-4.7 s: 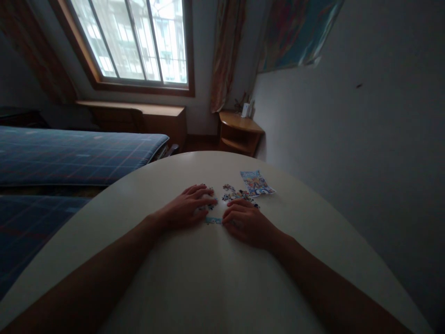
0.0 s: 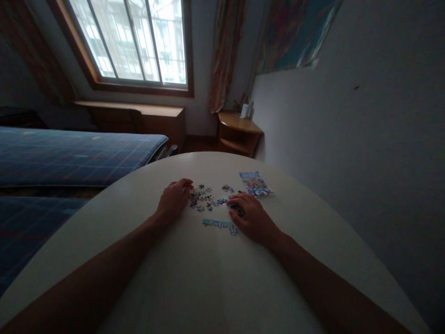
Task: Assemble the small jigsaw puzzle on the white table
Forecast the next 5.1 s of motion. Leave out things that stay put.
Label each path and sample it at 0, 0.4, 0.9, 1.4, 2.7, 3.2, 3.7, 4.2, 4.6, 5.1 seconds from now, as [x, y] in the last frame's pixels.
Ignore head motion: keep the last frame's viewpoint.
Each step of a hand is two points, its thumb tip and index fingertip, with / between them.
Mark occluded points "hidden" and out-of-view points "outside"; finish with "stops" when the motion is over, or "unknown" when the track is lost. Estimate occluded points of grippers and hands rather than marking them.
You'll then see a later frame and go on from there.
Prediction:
left hand: [187, 188]/[192, 183] [193, 190]/[190, 184] [197, 195]/[193, 182] [186, 185]/[187, 181] [193, 196]/[192, 183] [193, 196]/[192, 183] [192, 196]/[192, 183] [195, 195]/[197, 185] [223, 232]/[229, 221] [223, 243]/[231, 230]
right hand: [232, 212]/[228, 204] [232, 212]/[227, 204] [237, 210]/[232, 193] [239, 205]/[241, 200] [233, 219]/[219, 208] [235, 209]/[228, 197] [228, 227]/[217, 207] [245, 206]/[237, 194] [246, 207]/[238, 202] [231, 227]/[233, 222]

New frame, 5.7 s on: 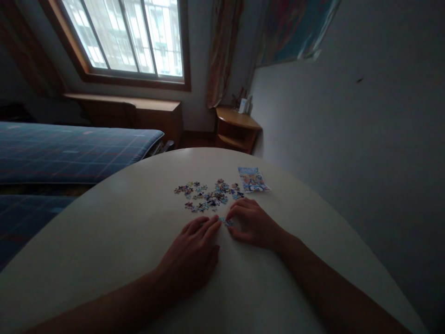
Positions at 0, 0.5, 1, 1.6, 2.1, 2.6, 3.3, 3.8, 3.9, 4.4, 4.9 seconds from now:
small multicolored puzzle piece: [229, 224] [230, 222] [229, 222] [228, 222] [228, 224] [227, 223] [226, 223] [227, 220] [229, 221] [237, 210] [245, 200]
left hand: [212, 246]/[225, 224] [212, 253]/[223, 232] [213, 252]/[223, 232] [213, 251]/[223, 230] [213, 252]/[225, 233] [212, 252]/[226, 232] [213, 251]/[226, 231] [213, 251]/[225, 231] stops
right hand: [230, 228]/[228, 221] [234, 227]/[227, 221] [237, 223]/[224, 211] [229, 231]/[229, 221] [230, 230]/[228, 225] [228, 229]/[228, 223] [228, 226]/[227, 222] [232, 223]/[228, 221] [234, 222]/[229, 221] [232, 223]/[227, 223] [257, 192]/[252, 186]

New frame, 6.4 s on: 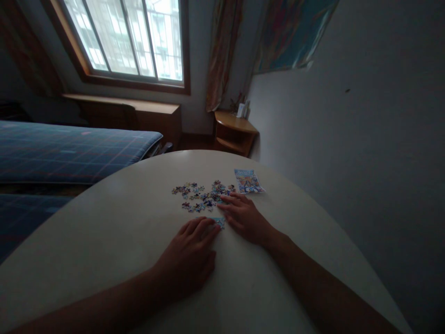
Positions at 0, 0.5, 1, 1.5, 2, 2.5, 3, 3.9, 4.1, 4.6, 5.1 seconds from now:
small blue puzzle piece: [222, 203] [222, 209] [222, 218] [224, 220] [224, 219] [225, 219] [227, 220] [227, 220] hidden hidden hidden
left hand: [208, 252]/[222, 229] [209, 252]/[222, 230] [208, 251]/[222, 230] [209, 251]/[223, 230] [208, 251]/[221, 229] [208, 251]/[220, 229] [209, 252]/[220, 229] [208, 251]/[221, 229] [209, 251]/[221, 229] [209, 252]/[226, 231] [204, 230]/[210, 210]
right hand: [227, 215]/[216, 206] [226, 214]/[220, 213] [225, 224]/[217, 216] [225, 224]/[222, 218] [228, 218]/[224, 217] [227, 219]/[226, 220] [230, 209]/[226, 210] [228, 208]/[223, 200] [224, 221]/[211, 206] [223, 224]/[210, 213] [218, 231]/[213, 218]

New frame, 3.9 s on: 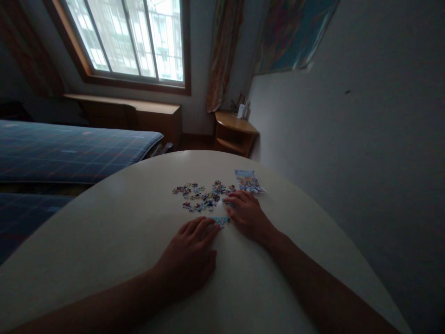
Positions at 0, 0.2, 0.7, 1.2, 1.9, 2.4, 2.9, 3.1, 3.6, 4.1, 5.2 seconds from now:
small blue puzzle piece: hidden hidden hidden hidden hidden hidden hidden hidden hidden [214, 221] [218, 234]
left hand: [209, 251]/[221, 229] [209, 251]/[221, 229] [210, 252]/[226, 231] [205, 230]/[211, 210] [202, 230]/[206, 223] [203, 233]/[207, 231] [206, 240]/[219, 231] [207, 240]/[219, 231] [207, 239]/[220, 230] [205, 239]/[219, 228] [211, 248]/[218, 248]
right hand: [229, 208]/[223, 200] [224, 221]/[212, 207] [223, 225]/[210, 214] [219, 231]/[213, 218] [224, 220]/[222, 216] [224, 221]/[221, 218] [221, 224]/[220, 219] [221, 224]/[220, 221] [220, 223]/[220, 221] [222, 222]/[219, 221] [230, 218]/[220, 218]

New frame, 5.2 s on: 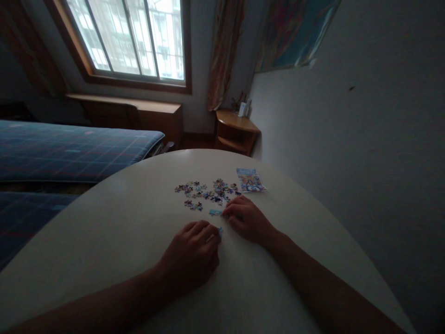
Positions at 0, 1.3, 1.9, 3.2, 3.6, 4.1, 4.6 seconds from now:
small blue puzzle piece: [220, 231] [219, 232] [218, 227] [219, 218] stops
left hand: [213, 245]/[220, 245] [213, 242]/[213, 248] [212, 241]/[217, 240] [211, 244]/[222, 227] stops
right hand: [231, 216]/[222, 216] [223, 230]/[223, 224] [223, 227]/[221, 221] [224, 222]/[224, 217] stops

